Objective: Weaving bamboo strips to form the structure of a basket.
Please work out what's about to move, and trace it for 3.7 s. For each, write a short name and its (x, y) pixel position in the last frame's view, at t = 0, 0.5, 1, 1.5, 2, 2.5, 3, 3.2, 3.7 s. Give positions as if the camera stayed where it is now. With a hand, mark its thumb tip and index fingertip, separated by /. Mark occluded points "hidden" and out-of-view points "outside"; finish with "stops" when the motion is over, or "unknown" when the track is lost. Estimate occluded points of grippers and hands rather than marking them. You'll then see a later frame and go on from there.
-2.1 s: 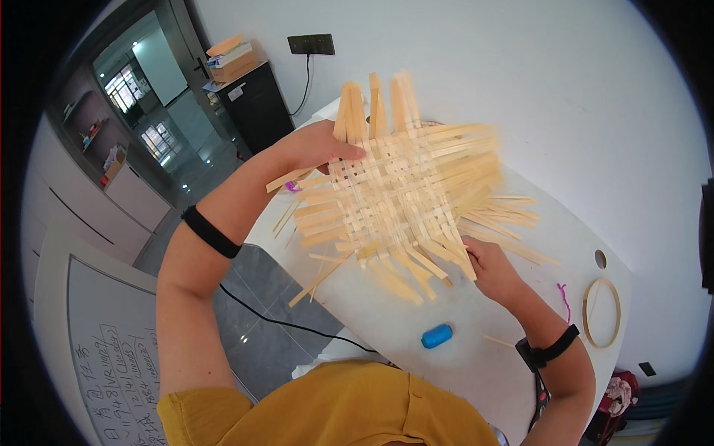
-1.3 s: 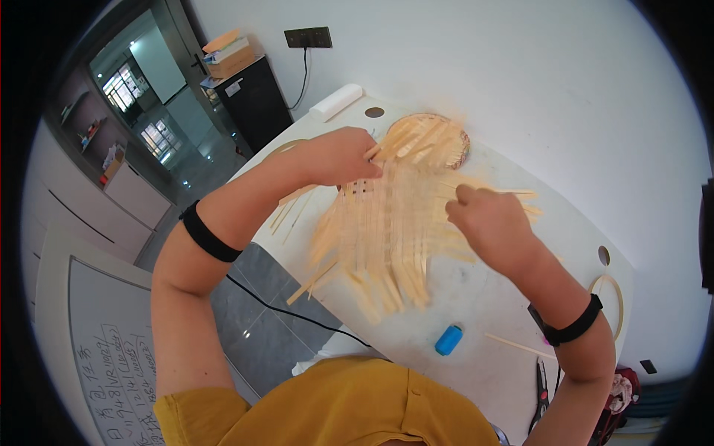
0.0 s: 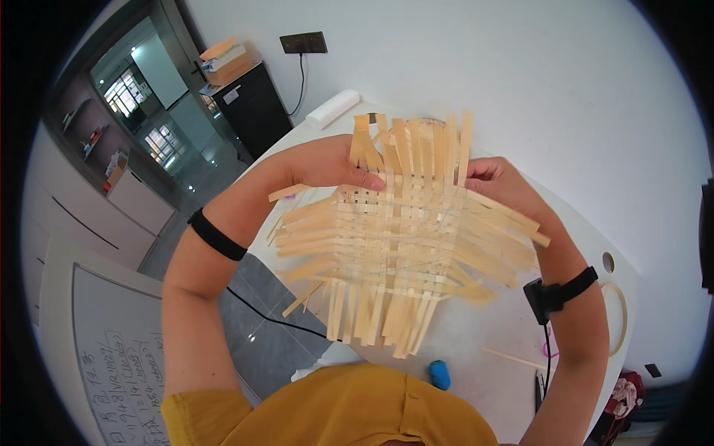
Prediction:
woven bamboo strip mat: (396, 232) (388, 204) (373, 190) (364, 199) (368, 218) (369, 218) (378, 214) (381, 203) (397, 258)
left hand: (382, 189)/(389, 168) (368, 166)/(354, 157) (341, 153)/(340, 138) (332, 164)/(335, 152) (341, 182)/(346, 160) (343, 185)/(348, 162) (344, 181)/(350, 157) (340, 178)/(345, 157) (362, 223)/(374, 195)
right hand: (456, 188)/(456, 189) (478, 178)/(474, 184) (541, 191)/(536, 197) (559, 210)/(553, 219) (581, 202)/(575, 214) (574, 205)/(567, 220) (541, 229)/(538, 242) (522, 250)/(521, 242) (494, 250)/(491, 254)

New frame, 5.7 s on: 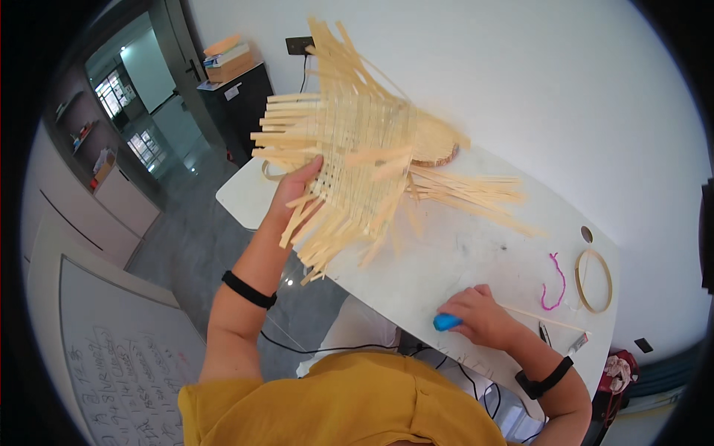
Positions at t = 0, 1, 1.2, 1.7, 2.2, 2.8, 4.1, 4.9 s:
woven bamboo strip mat: (359, 156) (393, 214) (402, 217) (380, 211) (378, 210) (367, 213) (367, 217) (392, 238)
blue thread spool: (447, 321) (408, 111) (415, 118) (445, 150) stops
left hand: (320, 159)/(338, 147) (351, 204)/(358, 194) (358, 207)/(367, 200) (347, 215)/(367, 208) (332, 213)/(333, 198) (323, 210)/(321, 196) (324, 203)/(325, 193) (362, 207)/(361, 202)
right hand: (455, 331)/(444, 312) (446, 209)/(448, 195) (407, 187)/(408, 176) (421, 203)/(415, 197) (431, 221)/(424, 211) (469, 242)/(467, 240) (480, 251)/(480, 248) (464, 208)/(471, 201)

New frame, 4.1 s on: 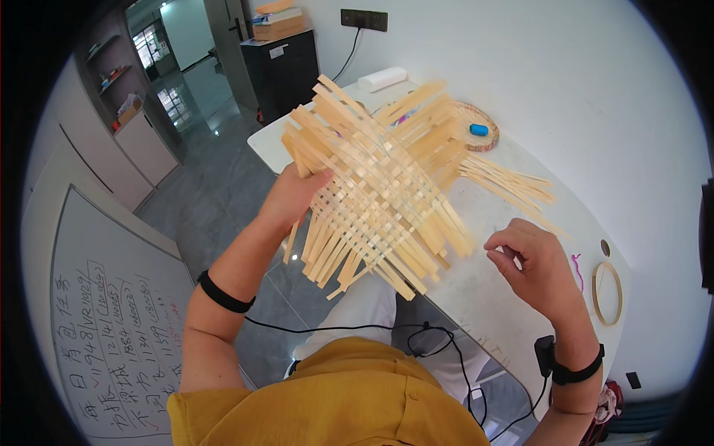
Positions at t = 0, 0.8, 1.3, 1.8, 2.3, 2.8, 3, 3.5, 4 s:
woven bamboo strip mat: (375, 195) (398, 221) (385, 213) (379, 219) (387, 232) (394, 260) (406, 236) (387, 217) (365, 205)
left hand: (329, 170)/(333, 161) (369, 179)/(370, 175) (354, 170)/(359, 164) (350, 175)/(356, 172) (365, 187)/(365, 183) (370, 215)/(376, 199) (366, 193)/(374, 177) (346, 181)/(351, 166) (324, 175)/(329, 164)
right hand: (499, 255)/(499, 250) (489, 195)/(500, 188) (499, 200)/(509, 193) (491, 207)/(504, 197) (481, 192)/(494, 181) (461, 190)/(466, 184) (456, 206)/(453, 197) (468, 242)/(460, 240) (476, 249)/(470, 243)

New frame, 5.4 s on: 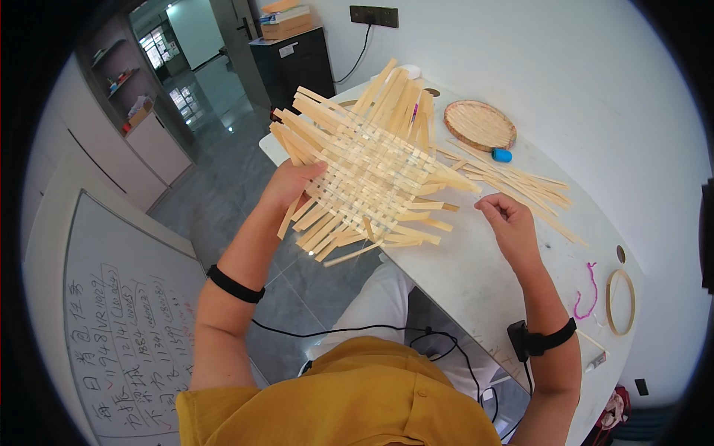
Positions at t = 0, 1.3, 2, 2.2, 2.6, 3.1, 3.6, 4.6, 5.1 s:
woven bamboo strip mat: (368, 178) (376, 149) (379, 157) (381, 162) (386, 183) (385, 182) (393, 190) (397, 187) (406, 184)
left hand: (324, 163)/(327, 154) (332, 156)/(336, 150) (334, 154)/(338, 146) (336, 157)/(338, 151) (341, 168)/(345, 160) (344, 171)/(347, 161) (346, 170)/(348, 155) (351, 162)/(353, 145) (351, 152)/(349, 129)
right hand: (483, 206)/(481, 209) (451, 236)/(451, 234) (453, 237)/(455, 236) (471, 223)/(474, 225) (499, 163)/(503, 156) (496, 152)/(498, 146) (512, 149)/(515, 148) (515, 151)/(516, 147) (497, 168)/(497, 164)

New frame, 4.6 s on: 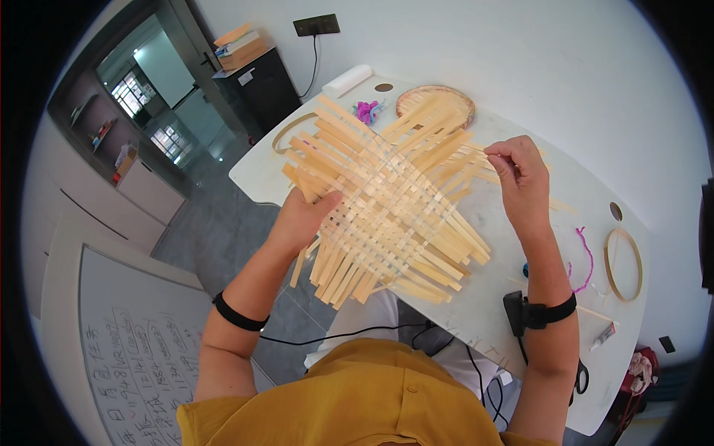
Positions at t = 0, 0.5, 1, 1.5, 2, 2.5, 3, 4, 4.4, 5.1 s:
woven bamboo strip mat: (386, 210) (394, 207) (389, 157) (369, 145) (370, 143) (373, 144) (397, 166) (392, 220) (390, 228) (418, 186)
left hand: (338, 194)/(338, 176) (336, 187)/(331, 162) (343, 173)/(345, 159) (333, 167)/(333, 159) (330, 162)/(331, 155) (336, 158)/(332, 148) (358, 172)/(358, 167) (348, 203)/(348, 186) (350, 210)/(350, 192) (371, 195)/(385, 182)
right hand: (494, 156)/(494, 153) (480, 174)/(479, 170) (446, 203)/(441, 198) (428, 215)/(423, 212) (423, 215)/(419, 211) (426, 239)/(422, 233) (432, 207)/(436, 206) (483, 162)/(491, 162) (491, 162)/(498, 162) (457, 185)/(449, 181)

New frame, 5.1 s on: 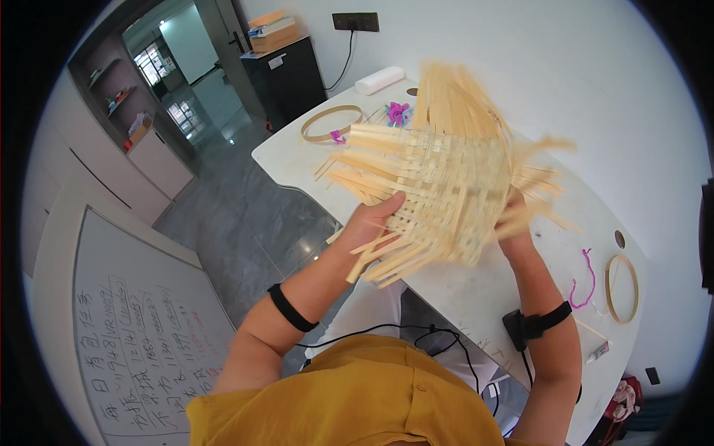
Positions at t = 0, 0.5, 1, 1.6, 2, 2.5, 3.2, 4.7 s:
woven bamboo strip mat: (448, 190) (435, 148) (411, 139) (408, 141) (425, 143) (408, 138) (388, 133) (421, 140)
left hand: (403, 191)/(416, 181) (403, 170)/(408, 162) (381, 161)/(377, 156) (378, 164)/(377, 157) (400, 170)/(406, 158) (409, 178)/(405, 158) (393, 166)/(399, 156) (405, 172)/(417, 162)
right hand: (485, 193)/(477, 188) (462, 209)/(455, 197) (453, 222)/(447, 217) (461, 213)/(455, 209) (478, 199)/(469, 194) (477, 206)/(469, 203) (474, 208)/(468, 211) (467, 206)/(459, 211)

